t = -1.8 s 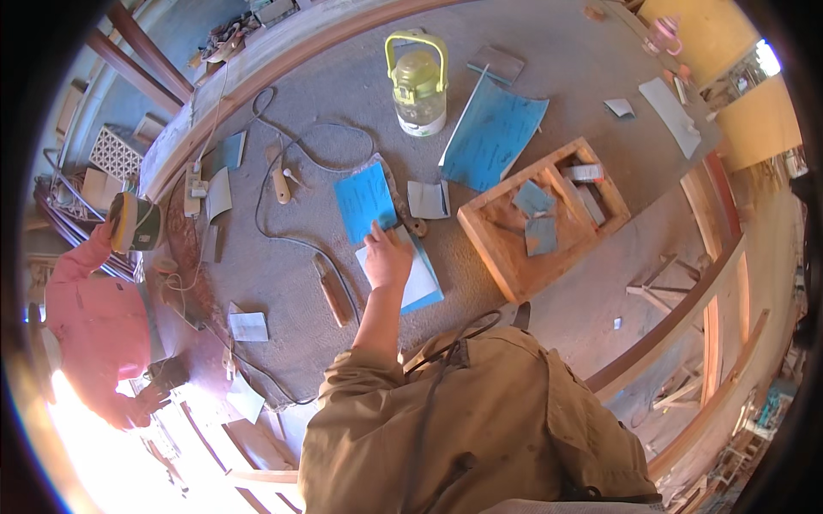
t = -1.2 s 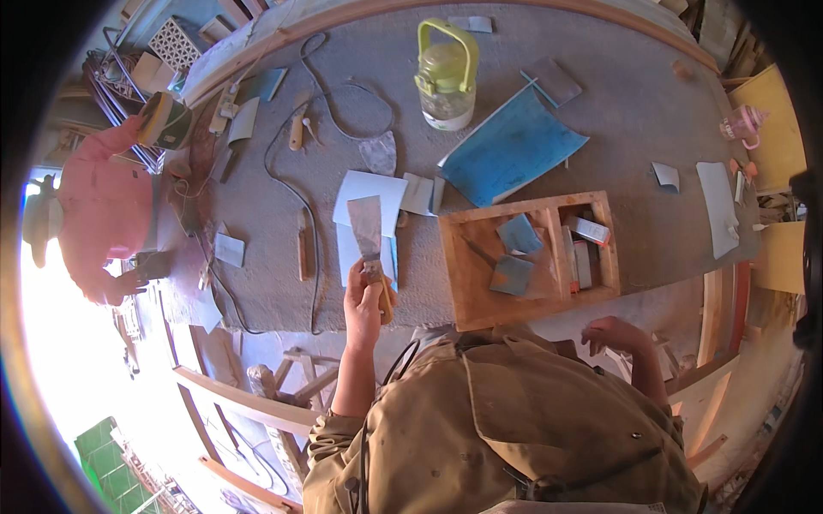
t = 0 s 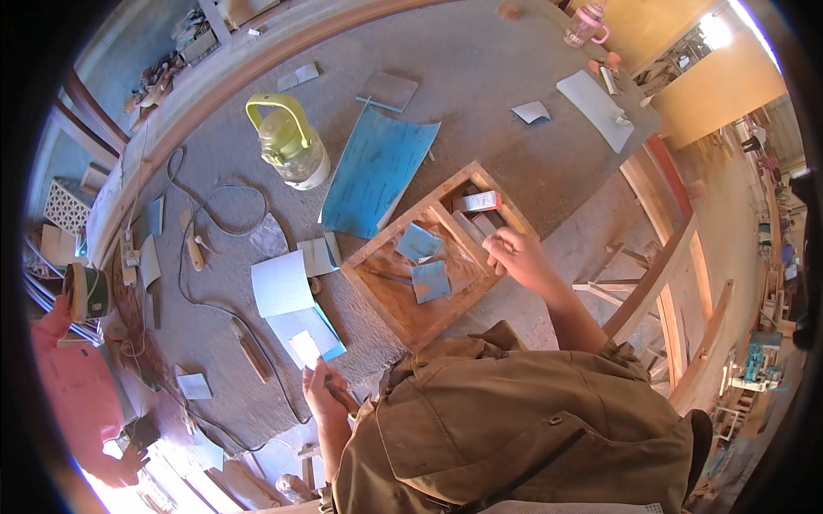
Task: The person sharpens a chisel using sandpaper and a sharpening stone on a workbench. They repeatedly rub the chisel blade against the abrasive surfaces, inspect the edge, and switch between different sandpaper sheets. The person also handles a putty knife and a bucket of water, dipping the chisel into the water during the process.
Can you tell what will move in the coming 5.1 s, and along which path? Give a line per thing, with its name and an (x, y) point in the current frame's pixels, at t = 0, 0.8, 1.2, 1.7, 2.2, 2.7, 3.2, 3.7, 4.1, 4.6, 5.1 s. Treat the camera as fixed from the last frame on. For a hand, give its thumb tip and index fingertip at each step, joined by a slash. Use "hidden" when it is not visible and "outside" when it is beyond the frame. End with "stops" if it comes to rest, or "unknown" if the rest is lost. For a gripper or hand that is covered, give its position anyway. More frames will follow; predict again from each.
putty knife with wooden handle: (318, 366) (320, 429) (323, 430) (328, 427) (285, 391) (318, 375) (342, 371) (370, 366) (373, 356) (367, 338) (361, 363)
large curled blue sandpaper sheet: (377, 170) (377, 170) (377, 170) (377, 170) (377, 170) (377, 168) (413, 69) (423, 47) (384, 101) stops
wooden two-compartment tray: (441, 253) (441, 253) (441, 253) (441, 253) (441, 253) (441, 253) (441, 253) (441, 253) (441, 253) (429, 237) (411, 214)
left hand: (318, 360)/(320, 362) (304, 427)/(322, 425) (322, 430)/(326, 423) (345, 434)/(330, 417) (300, 394)/(292, 387) (338, 377)/(327, 367) (381, 362)/(366, 361) (384, 358)/(373, 362) (386, 348)/(377, 352) (380, 327)/(378, 332) (364, 348)/(362, 339)
right hand: (485, 243)/(485, 249) (323, 333)/(321, 321) (319, 320)/(315, 300) (295, 306)/(295, 288) (358, 230)/(353, 219) (440, 151)/(432, 139) (485, 49)/(483, 46) (465, 57)/(465, 50) (458, 152)/(450, 144) (491, 202)/(484, 185) (519, 145)/(516, 132)

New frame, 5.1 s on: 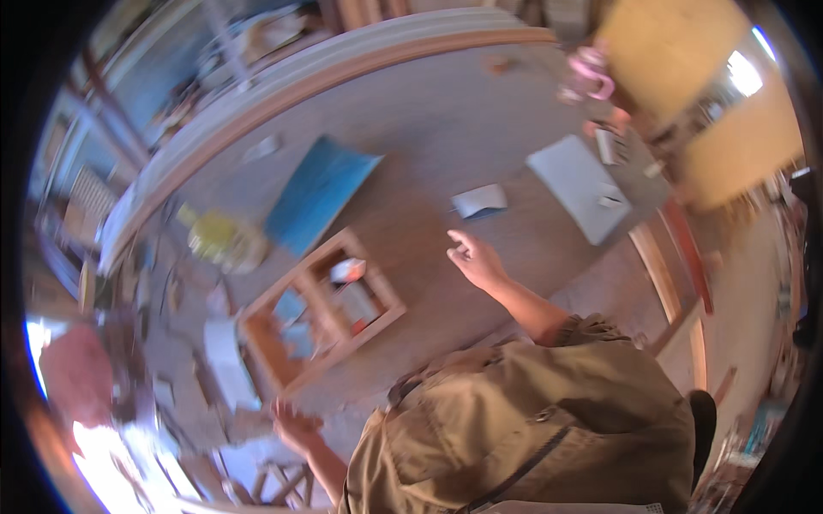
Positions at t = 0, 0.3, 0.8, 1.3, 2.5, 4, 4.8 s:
putty knife with wooden handle: (267, 421) (300, 436) (298, 420) (311, 429) (450, 313) (457, 287) (461, 287)
flat grey sharpening strip: hidden hidden hidden (585, 176) (617, 193) (471, 292) (469, 279)
stack of pale sandpaper sheets: (579, 188) (579, 188) (578, 182) (615, 150) (519, 148) stops
left hand: (274, 410)/(280, 401) (296, 425)/(303, 418) (299, 410)/(303, 402) (310, 421)/(313, 412) (463, 324)/(465, 321) (466, 298)/(472, 302) (473, 299)/(476, 307)
right hand: (456, 249)/(458, 231) (597, 224)/(614, 231) (597, 210)/(600, 211) (641, 197)/(640, 188) (614, 201)/(613, 201) (482, 298)/(475, 282) (475, 286)/(469, 273)

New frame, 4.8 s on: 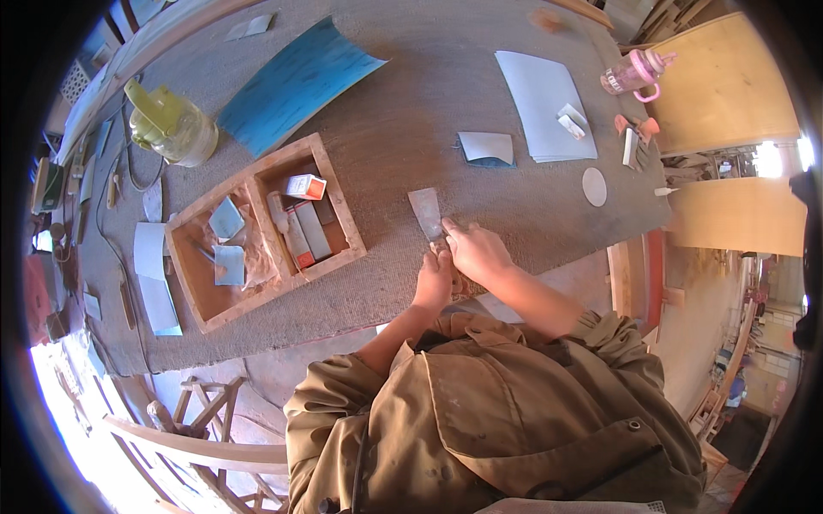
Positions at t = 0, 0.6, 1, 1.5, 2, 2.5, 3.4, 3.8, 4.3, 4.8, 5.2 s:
putty knife with wooden handle: (433, 234) (433, 233) (436, 233) (447, 222) (446, 211) (434, 231) stops
flat grey sharpening strip: (446, 227) (465, 251) (454, 245) (452, 239) (451, 197) (452, 242) (430, 204) (422, 202) (428, 219) (445, 232) (442, 227)
left hand: (445, 251)/(444, 261) (442, 249)/(447, 258) (449, 253)/(440, 257) (462, 252)/(452, 242) (454, 229)/(460, 236) (440, 250)/(443, 260) (442, 253)/(435, 259) (438, 253)/(431, 263) (441, 258)/(426, 269) (438, 250)/(414, 241) (439, 251)/(415, 234)
right hand: (453, 238)/(449, 221) (471, 269)/(468, 240) (465, 267)/(461, 244) (464, 257)/(460, 240) (454, 206)/(455, 192) (457, 252)/(454, 233) (431, 218)/(430, 200) (426, 215)/(423, 197) (429, 231)/(427, 213) (460, 259)/(456, 235) (458, 253)/(451, 230)

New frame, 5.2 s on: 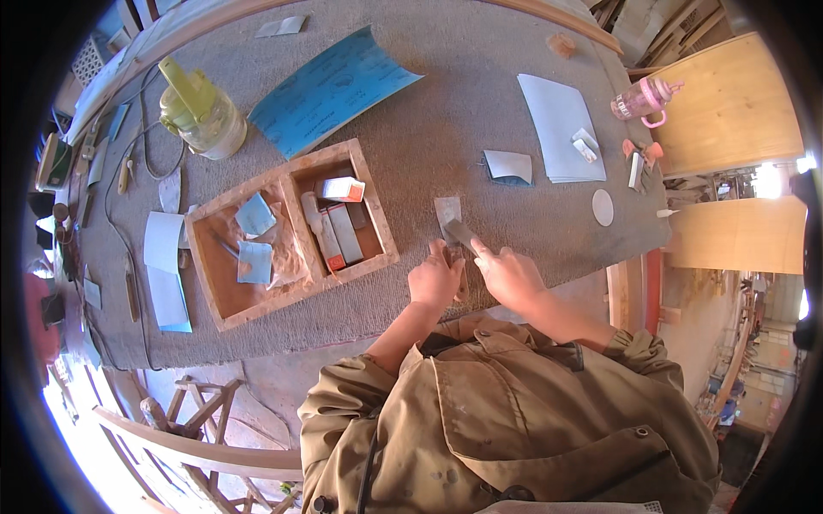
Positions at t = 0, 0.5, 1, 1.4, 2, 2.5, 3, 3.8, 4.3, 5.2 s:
flat grey sharpening strip: (465, 238) (462, 237) (455, 219) (460, 235) (501, 226) (505, 242) (472, 235) (457, 239) (449, 233) (447, 230)
left hand: (461, 261)/(437, 244) (460, 262)/(438, 242) (460, 267)/(444, 246) (462, 264)/(448, 245) (479, 268)/(489, 275) (490, 295)/(482, 297) (452, 270)/(434, 247) (465, 281)/(442, 244) stops
right hand: (482, 264)/(474, 241) (479, 265)/(473, 241) (469, 250)/(465, 225) (474, 264)/(470, 237) (508, 226)/(483, 223) (513, 261)/(508, 246) (486, 264)/(478, 237) (468, 264)/(460, 233) (460, 255)/(455, 227) (456, 252)/(449, 227)

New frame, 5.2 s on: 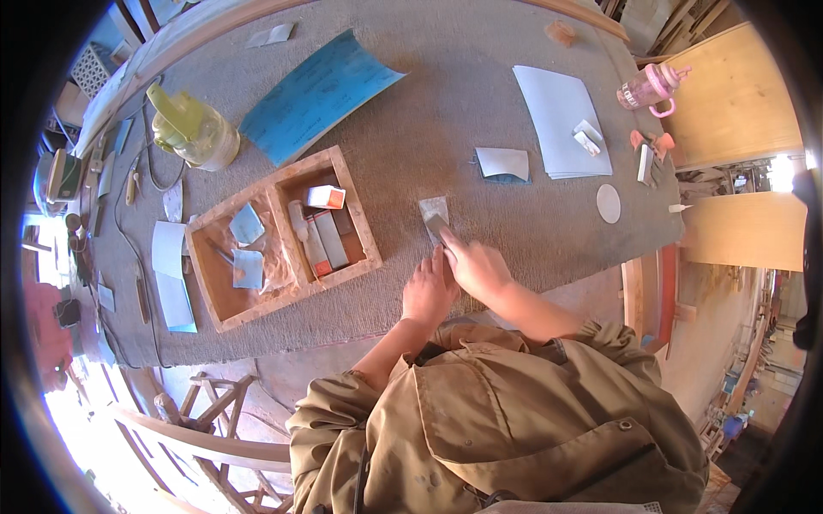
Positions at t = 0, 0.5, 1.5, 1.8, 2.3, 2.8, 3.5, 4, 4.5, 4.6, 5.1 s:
flat grey sharpening strip: (441, 231) (448, 223) (448, 218) (457, 255) (446, 220) (446, 251) (469, 233) (449, 257) (436, 237) (443, 248) (441, 235)
left hand: (457, 281)/(435, 248) (460, 282)/(436, 246) (459, 282)/(435, 244) (458, 282)/(434, 245) (459, 281)/(434, 245) (456, 281)/(429, 251) (432, 265)/(437, 268) (440, 265)/(438, 277) (436, 263)/(435, 277) stops
right hand: (450, 254)/(443, 229) (453, 247)/(454, 221) (454, 234)/(454, 213) (463, 268)/(462, 246) (452, 235)/(450, 209) (454, 267)/(441, 241) (481, 251)/(479, 228) (457, 272)/(454, 249) (444, 256)/(441, 233) (449, 261)/(444, 236) (444, 252)/(439, 233)

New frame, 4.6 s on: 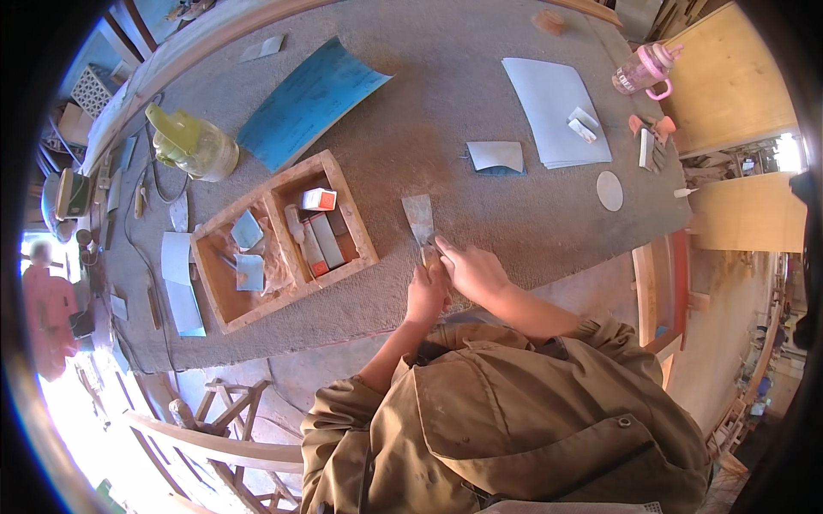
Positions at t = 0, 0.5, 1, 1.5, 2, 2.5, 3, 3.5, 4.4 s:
flat grey sharpening strip: (438, 244) (436, 231) (433, 210) (443, 243) (433, 223) (441, 238) (419, 226) (418, 232) (416, 215)
right hand: (445, 257)/(439, 233) (440, 248)/(435, 229) (440, 217)/(434, 196) (461, 261)/(454, 232) (449, 247)/(440, 220) (457, 257)/(451, 234) (434, 243)/(428, 220) (426, 245)/(422, 226) (421, 227)/(415, 208)

